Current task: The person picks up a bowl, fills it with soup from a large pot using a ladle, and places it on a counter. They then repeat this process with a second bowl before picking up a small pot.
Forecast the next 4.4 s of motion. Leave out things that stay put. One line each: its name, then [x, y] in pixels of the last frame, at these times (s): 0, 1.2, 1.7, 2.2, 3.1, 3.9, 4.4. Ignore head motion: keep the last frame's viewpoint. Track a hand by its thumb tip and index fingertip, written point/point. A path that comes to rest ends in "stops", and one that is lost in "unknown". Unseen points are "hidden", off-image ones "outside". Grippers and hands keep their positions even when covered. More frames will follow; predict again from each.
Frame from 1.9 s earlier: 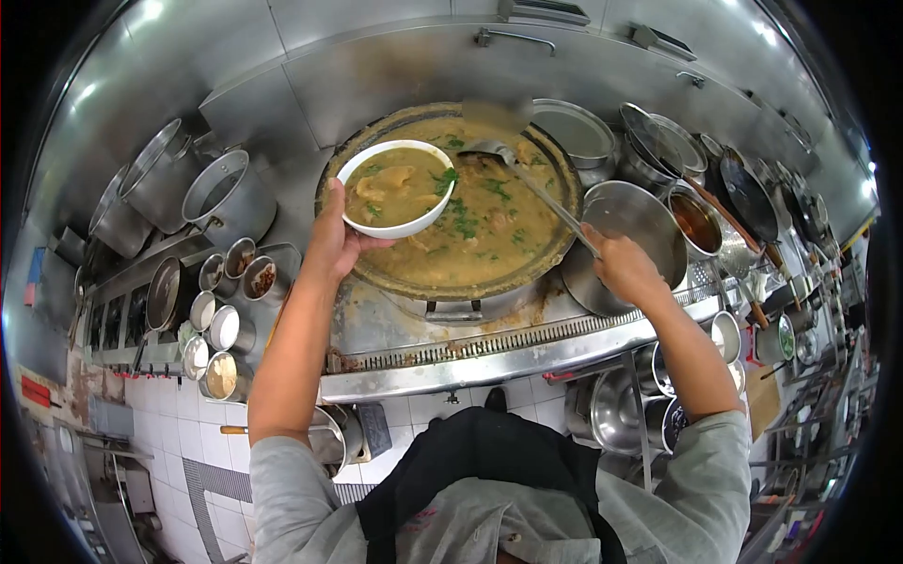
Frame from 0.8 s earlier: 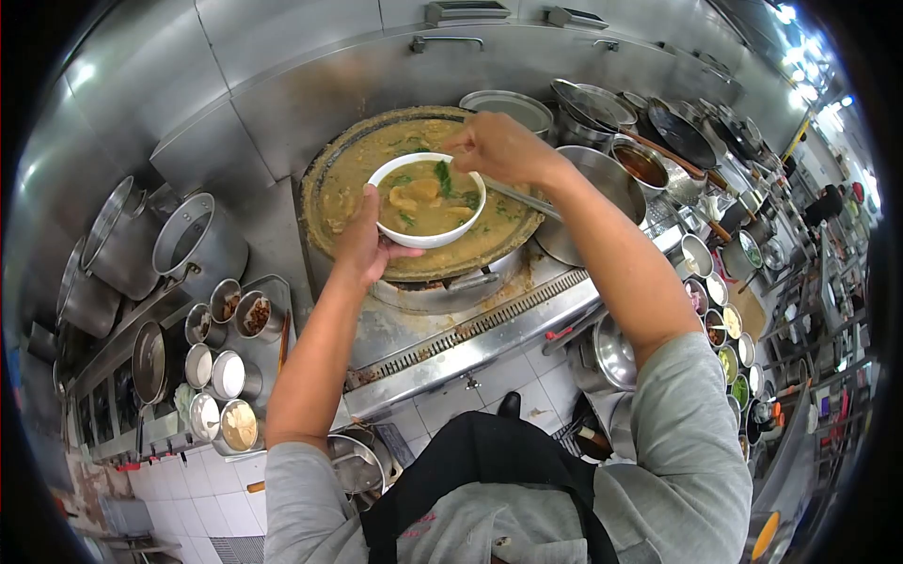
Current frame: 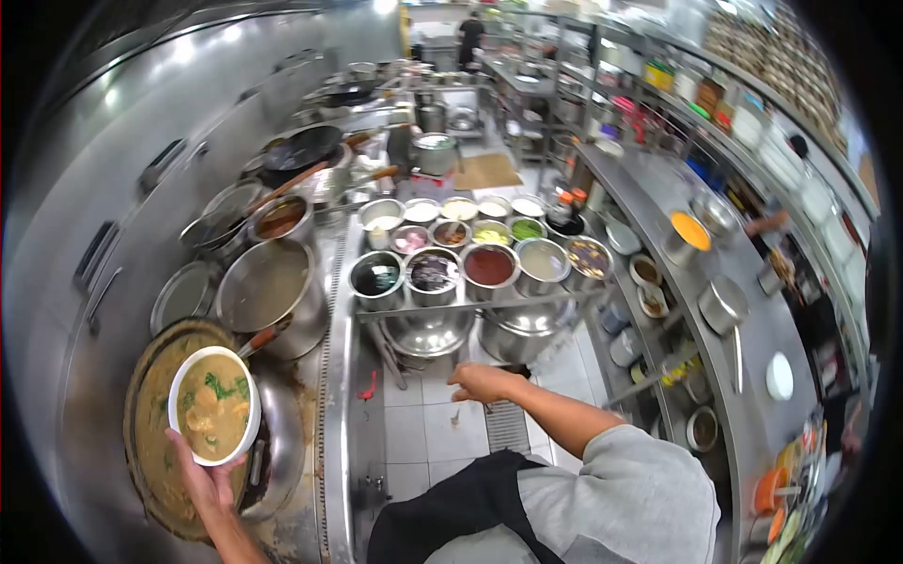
white ceramic bowl: [214, 406] [661, 277] [668, 226] [649, 198] [631, 193] [618, 172] [628, 172]
left hand: [170, 428]/[193, 415] [640, 259]/[644, 266] [652, 214]/[651, 218] [636, 190]/[632, 192] [617, 184]/[616, 189] [604, 161]/[601, 164] [616, 172]/[615, 178]
right hand: [454, 400]/[450, 383] [743, 426]/[750, 423] [746, 418]/[755, 420] [744, 434]/[749, 436] [744, 437]/[749, 442] [746, 434]/[751, 440] [754, 428]/[759, 435]

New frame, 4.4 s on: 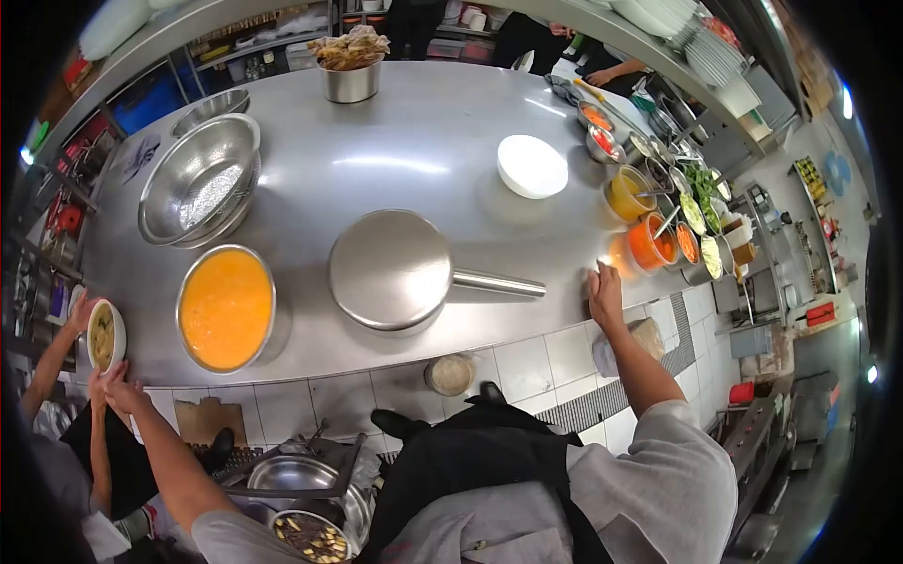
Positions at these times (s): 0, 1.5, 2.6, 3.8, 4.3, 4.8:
white ceramic bowl: [532, 166] outside [595, 557] [596, 563] stops
left hand: [110, 372]/[116, 364] outside outside outside stops
right hand: [590, 272]/[598, 261] outside unknown

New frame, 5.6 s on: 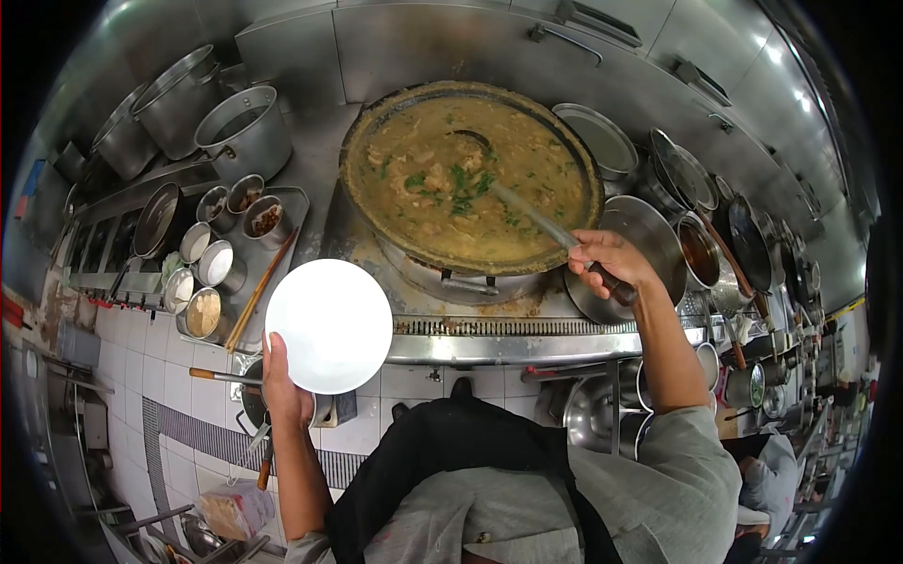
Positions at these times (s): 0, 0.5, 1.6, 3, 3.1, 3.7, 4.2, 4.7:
white ceramic bowl: [329, 326] [324, 298] [417, 158] [447, 151] [446, 151] [403, 158] [354, 185] [344, 184]
long metal ladle with wooden grip: [533, 216] [549, 209] [593, 193] [563, 186] [565, 185] [568, 172] [530, 168] [516, 199]
left hand: [271, 334]/[282, 319] [260, 302]/[282, 288] [384, 126]/[382, 139] [407, 129]/[409, 137] [406, 130]/[409, 137] [358, 144]/[376, 148] [297, 184]/[317, 180] [284, 184]/[309, 182]
right hand: [575, 252]/[571, 252] [591, 247]/[584, 244] [642, 229]/[621, 223] [605, 267]/[589, 235] [607, 266]/[592, 233] [610, 228]/[600, 207] [561, 205]/[565, 202] [546, 208]/[549, 212]

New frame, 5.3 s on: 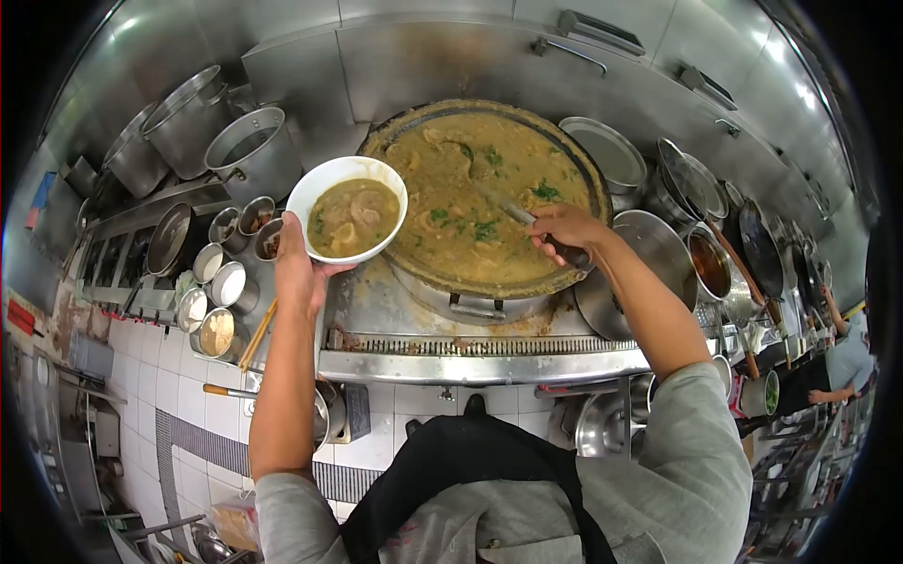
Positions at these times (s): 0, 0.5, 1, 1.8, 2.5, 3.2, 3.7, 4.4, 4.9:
white ceramic bowl: [347, 210] [328, 220] [321, 222] [314, 226] [318, 224] [313, 232] [316, 234] [330, 219] [427, 180]
long metal ladle with wooden grip: [506, 206] [513, 197] [493, 166] [481, 193] [494, 186] [512, 189] [470, 199] [517, 200] [601, 187]
left hand: [287, 214]/[314, 209] [269, 226]/[295, 221] [261, 229]/[290, 222] [257, 233]/[282, 226] [262, 229]/[288, 221] [256, 238]/[282, 229] [262, 241]/[285, 232] [277, 216]/[298, 214] [386, 164]/[395, 167]
right hand: [529, 228]/[536, 237] [555, 234]/[540, 224] [535, 214]/[533, 207] [536, 218]/[517, 210] [539, 219]/[528, 214] [560, 225]/[551, 223] [509, 241]/[498, 236] [572, 235]/[559, 224] [664, 235]/[641, 220]

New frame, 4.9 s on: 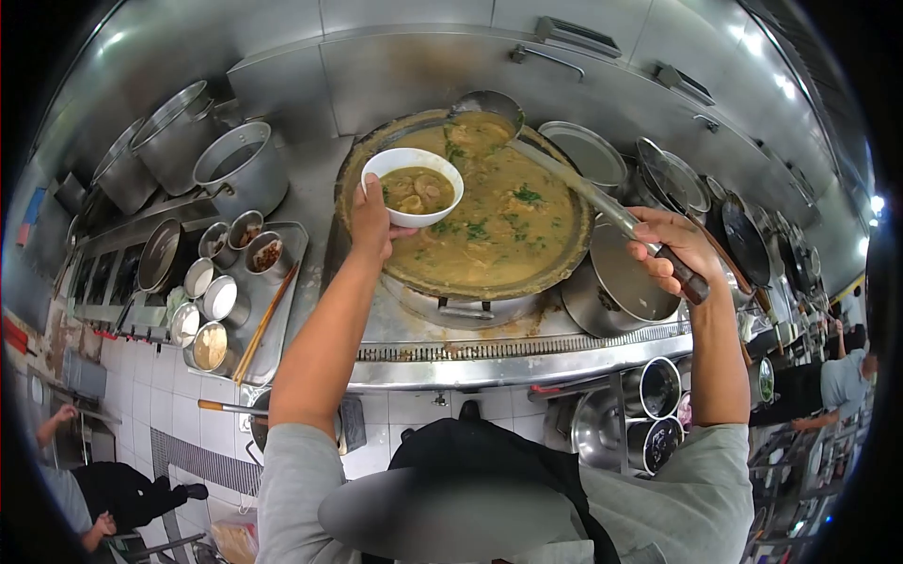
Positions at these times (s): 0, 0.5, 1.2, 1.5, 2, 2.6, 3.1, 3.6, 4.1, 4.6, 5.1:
white ceramic bowl: [412, 188] [451, 182] [418, 192] [387, 206] [356, 237] [355, 235] [356, 237] [357, 236] [360, 230] [400, 202] [440, 187]
long metal ladle with wooden grip: [578, 185] [572, 204] [609, 226] [600, 233] [552, 209] [552, 226] [563, 213] [532, 206] [542, 205] [580, 198] [586, 186]
left hand: [372, 173]/[381, 177] [412, 167]/[416, 172] [369, 178]/[389, 182] [333, 193]/[360, 198] [302, 231]/[329, 231] [309, 238]/[330, 239] [309, 239]/[331, 239] [312, 236]/[327, 237] [318, 232]/[329, 229] [360, 201]/[367, 199] [403, 183]/[409, 182]
right hand: [641, 226]/[619, 214] [629, 271]/[606, 247] [645, 294]/[637, 264] [633, 292]/[625, 267] [576, 243]/[577, 247] [594, 250]/[577, 244] [596, 249]/[582, 238] [571, 255]/[554, 234] [586, 239]/[571, 228] [619, 234]/[604, 221] [651, 240]/[625, 219]

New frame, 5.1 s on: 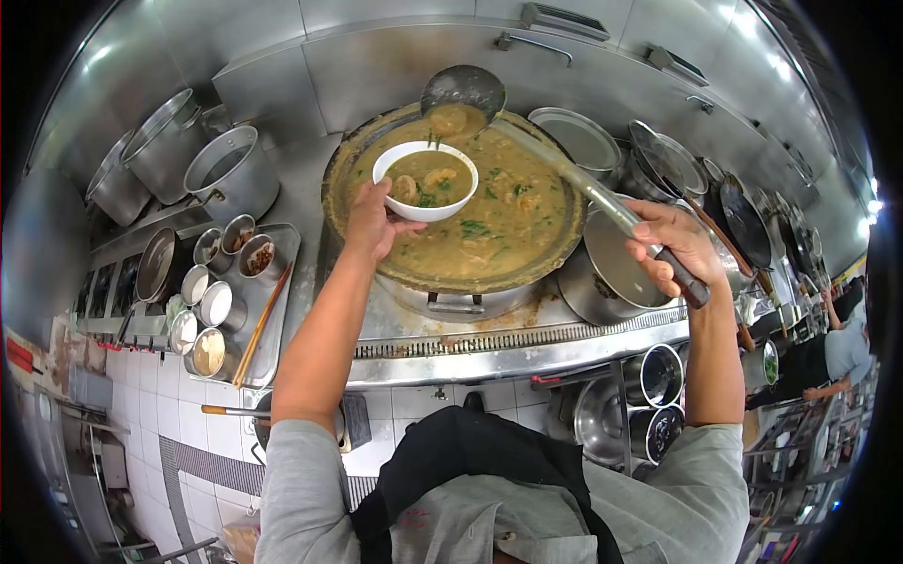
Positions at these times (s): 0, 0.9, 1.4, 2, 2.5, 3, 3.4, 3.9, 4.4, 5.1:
white ceramic bowl: [425, 180] [389, 182] [365, 195] [367, 199] [367, 207] [370, 208] [380, 205] [383, 204] [378, 205] [390, 201]
long metal ladle with wooden grip: [571, 173] [575, 215] [606, 238] [598, 264] [587, 249] [599, 242] [613, 231] [593, 222] [577, 242] [607, 220]
left hand: [387, 179]/[393, 178] [343, 184]/[353, 181] [317, 201]/[332, 200] [319, 206]/[332, 206] [320, 212]/[335, 211] [323, 212]/[335, 212] [332, 207]/[345, 207] [337, 205]/[349, 206] [332, 207]/[345, 207] [345, 202]/[358, 202]
right hand: [641, 228]/[614, 206] [623, 286]/[614, 254] [645, 284]/[632, 268] [639, 314]/[624, 297] [626, 287]/[614, 278] [639, 281]/[627, 271] [651, 271]/[639, 259] [623, 287]/[619, 255] [621, 282]/[608, 274] [649, 263]/[636, 248]

